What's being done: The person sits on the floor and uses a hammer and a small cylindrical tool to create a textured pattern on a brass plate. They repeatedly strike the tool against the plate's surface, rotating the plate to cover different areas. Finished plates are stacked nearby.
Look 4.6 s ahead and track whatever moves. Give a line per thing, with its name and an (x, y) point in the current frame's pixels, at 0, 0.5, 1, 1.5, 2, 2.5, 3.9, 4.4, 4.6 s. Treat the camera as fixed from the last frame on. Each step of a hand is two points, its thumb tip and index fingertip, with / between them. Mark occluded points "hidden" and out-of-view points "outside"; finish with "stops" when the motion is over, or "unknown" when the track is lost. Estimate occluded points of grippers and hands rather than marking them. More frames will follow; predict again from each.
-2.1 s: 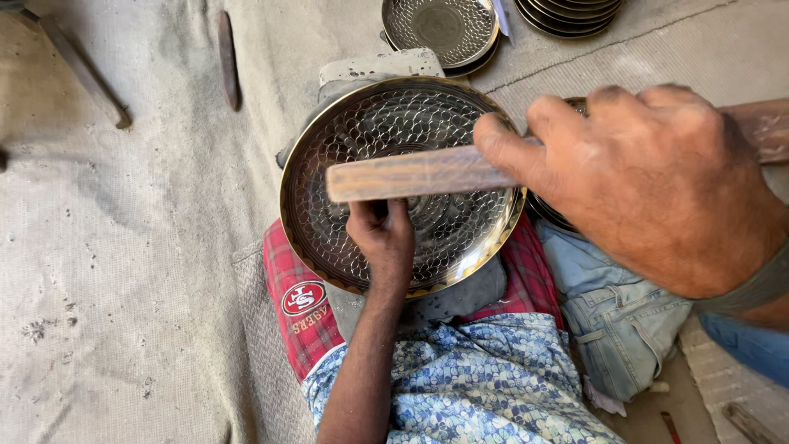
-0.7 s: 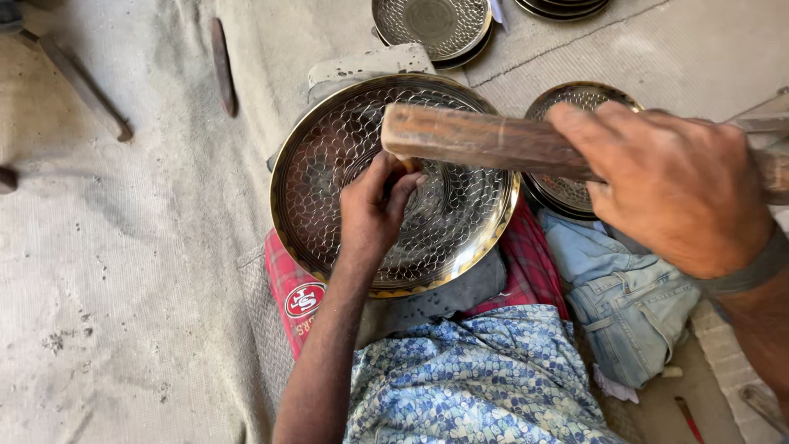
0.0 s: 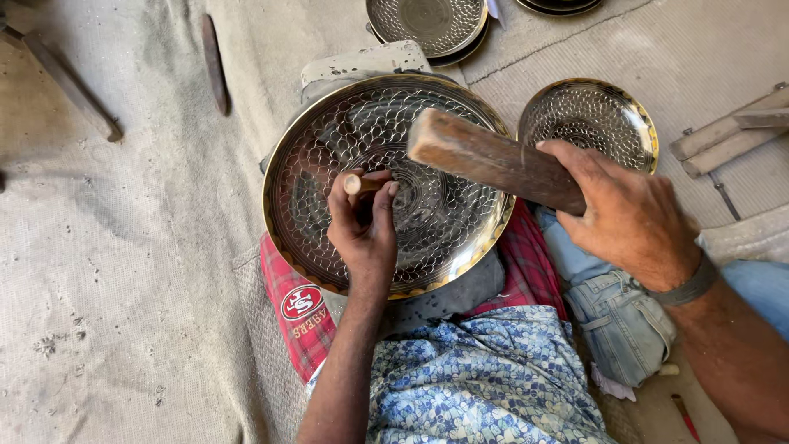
wooden bar mallet: (542, 179) (536, 142) (537, 164) (559, 178) (543, 200) (578, 216) (526, 189) (551, 137) (553, 153)
small orange punch tool: (365, 184) (380, 173) (395, 170) (419, 172) (429, 178) (447, 197) (345, 204) hidden hidden
left hand: (386, 186)/(357, 168) (395, 185)/(382, 167) (406, 185)/(391, 147) (422, 193)/(423, 151) (428, 201)/(441, 167) (431, 201)/(464, 184) (382, 197)/(344, 188) (376, 195)/(354, 185) (377, 191)/(362, 187)
right hand: (560, 210)/(553, 143) (545, 173)/(522, 109) (541, 209)/(549, 142) (551, 220)/(570, 165) (545, 231)/(559, 187) (537, 239)/(564, 201) (549, 188)/(520, 139) (484, 142)/(429, 109) (497, 149)/(448, 115)

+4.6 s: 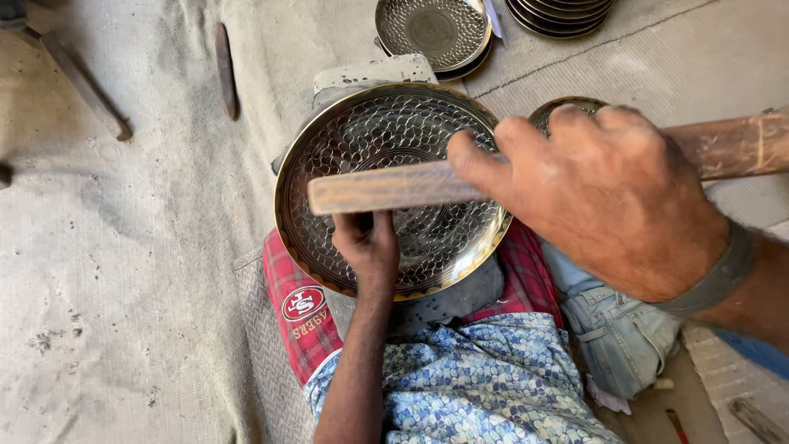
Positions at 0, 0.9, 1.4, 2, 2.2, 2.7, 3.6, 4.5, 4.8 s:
wooden bar mallet: (555, 166) (551, 240) (539, 224) (559, 189) (547, 196) (552, 192) (544, 146) (524, 155) (501, 189)
small orange punch tool: hidden (437, 183) (448, 194) (436, 180) (432, 177) (430, 180) (397, 177) hidden hidden
left hand: (382, 200)/(367, 195) (422, 190)/(458, 171) (437, 196)/(465, 181) (425, 189)/(450, 166) (427, 194)/(442, 161) (426, 197)/(442, 166) (402, 196)/(394, 175) (394, 206)/(384, 203) (391, 220)/(381, 218)
right hand: (503, 161)/(458, 128) (545, 267)/(568, 226) (536, 239)/(564, 200) (554, 217)/(573, 188) (555, 222)/(576, 172) (548, 226)/(560, 182) (546, 167)/(529, 110) (524, 163)/(478, 116) (497, 205)/(446, 162)

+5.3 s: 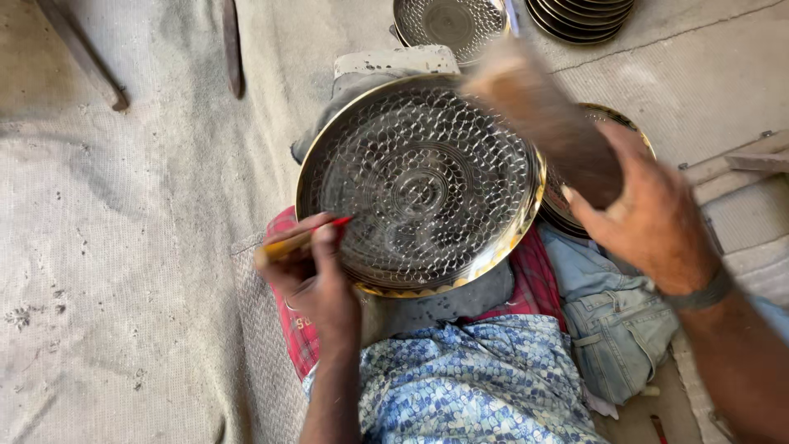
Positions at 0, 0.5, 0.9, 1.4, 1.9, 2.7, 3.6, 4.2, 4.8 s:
textured brass plate: (420, 186) (399, 200) (389, 194) (649, 170) (610, 172) (600, 165) (612, 172) stops
textured brass plate: hidden hidden hidden outside outside outside outside outside (645, 26)
left hand: (324, 234)/(297, 233) (279, 230)/(260, 211) (310, 233)/(293, 210) (320, 226)/(306, 215) (325, 228)/(308, 209) (320, 235)/(301, 212) (325, 255)/(287, 223) (313, 226)/(285, 202) (302, 225)/(284, 214)
right hand: (563, 188)/(584, 117) (552, 322)/(558, 292) (476, 205)/(466, 207) (659, 221)/(677, 205) (601, 193)/(596, 195) (508, 142)/(523, 131) (500, 155)/(508, 154) outside (725, 118)/(733, 97)

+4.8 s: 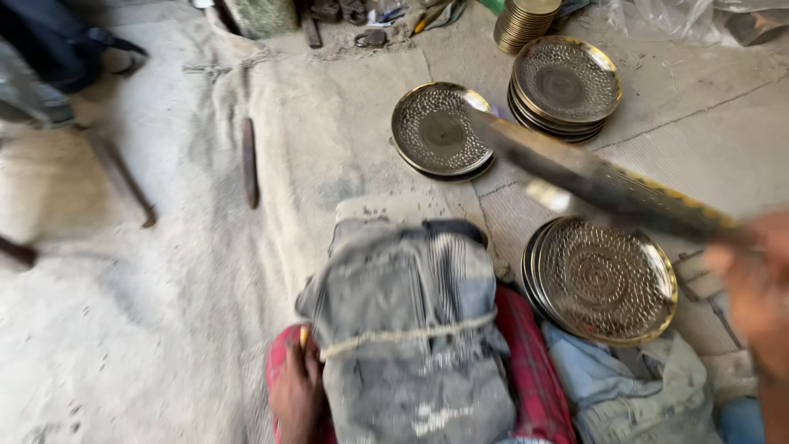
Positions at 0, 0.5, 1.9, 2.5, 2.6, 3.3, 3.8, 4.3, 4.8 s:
wooden bar mallet: hidden hidden hidden hidden hidden (609, 388) (524, 368) (560, 358) (581, 368)
small orange punch tool: (304, 337) (273, 363) (296, 328) (334, 374) (342, 367) (399, 331) (420, 329) (441, 327) (470, 333)
textured brass plate: (604, 183) (427, 327) (413, 331) (410, 324) stops
left hand: (311, 335)/(294, 324) (280, 356)/(282, 335) (309, 321)/(293, 322) (340, 380)/(331, 363) (360, 379)/(345, 354) (418, 335)/(395, 316) (414, 329)/(401, 321) (444, 342)/(446, 307) (465, 340)/(490, 322)
right hand: (694, 255)/(698, 237) (476, 399)/(463, 384) (494, 316)/(502, 284) (551, 359)/(556, 340) (560, 392)/(563, 365) (544, 381)/(558, 372) (533, 365)/(531, 328) (578, 374)/(587, 330) (545, 379)/(568, 344)

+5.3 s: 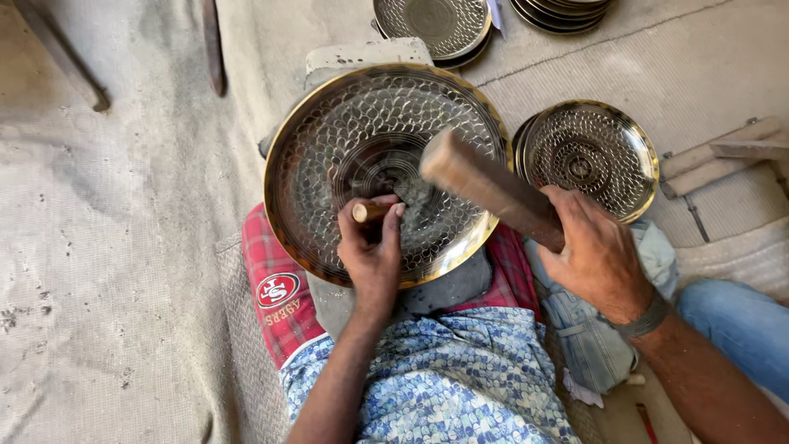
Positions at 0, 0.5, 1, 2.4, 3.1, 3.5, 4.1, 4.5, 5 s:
wooden bar mallet: (518, 207) (522, 188) (523, 190) (528, 223) (512, 208) (525, 204) (532, 201) (530, 232) (539, 244)
small orange punch tool: (372, 211) hidden hidden (445, 199) hidden hidden hidden (437, 201) (447, 196)
left hand: (397, 210)/(373, 199) (389, 216)/(374, 210) (406, 204)/(404, 188) (436, 207)/(454, 191) (387, 220)/(383, 214) (392, 222)/(375, 210) (398, 223)/(390, 212) (437, 213)/(447, 188) (445, 210)/(469, 185)
right hand: (537, 241)/(549, 184) (498, 200)/(466, 151) (561, 212)/(546, 165) (528, 243)/(547, 211) (504, 200)/(468, 155) (534, 196)/(503, 156) (537, 195)/(500, 160) (545, 259)/(564, 210) (524, 272)/(549, 236)

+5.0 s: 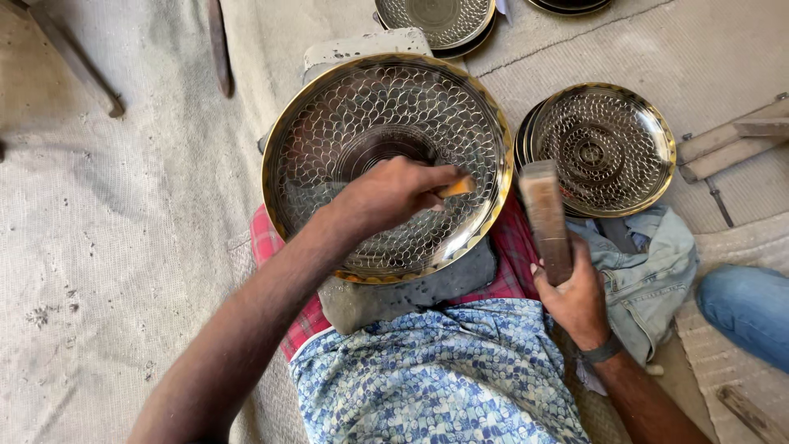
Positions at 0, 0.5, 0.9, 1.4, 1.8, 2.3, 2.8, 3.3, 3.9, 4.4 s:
wooden bar mallet: (550, 234) (568, 209) (522, 179) (554, 212) (555, 234) (576, 217) (528, 181) (559, 215) (541, 79) (594, 187)
small orange punch tool: (451, 187) (450, 193) (402, 197) (425, 195) (445, 194) (451, 195) hidden hidden (367, 249) (340, 219)
left hand: (450, 202)/(474, 176) (444, 210)/(461, 184) (412, 209)/(405, 198) (389, 222)/(373, 208) (439, 208)/(461, 182) (444, 205)/(468, 186) (405, 209)/(395, 192) (390, 229)/(379, 212) (387, 245)/(378, 237) (362, 223)/(342, 206)
right hand: (534, 263)/(560, 225) (548, 242)/(567, 211) (544, 211)/(534, 154) (529, 207)/(492, 172) (545, 272)/(563, 229) (542, 244)/(556, 216) (540, 198)/(516, 144) (518, 199)/(485, 162) (501, 134)/(537, 84) (530, 232)/(566, 183)

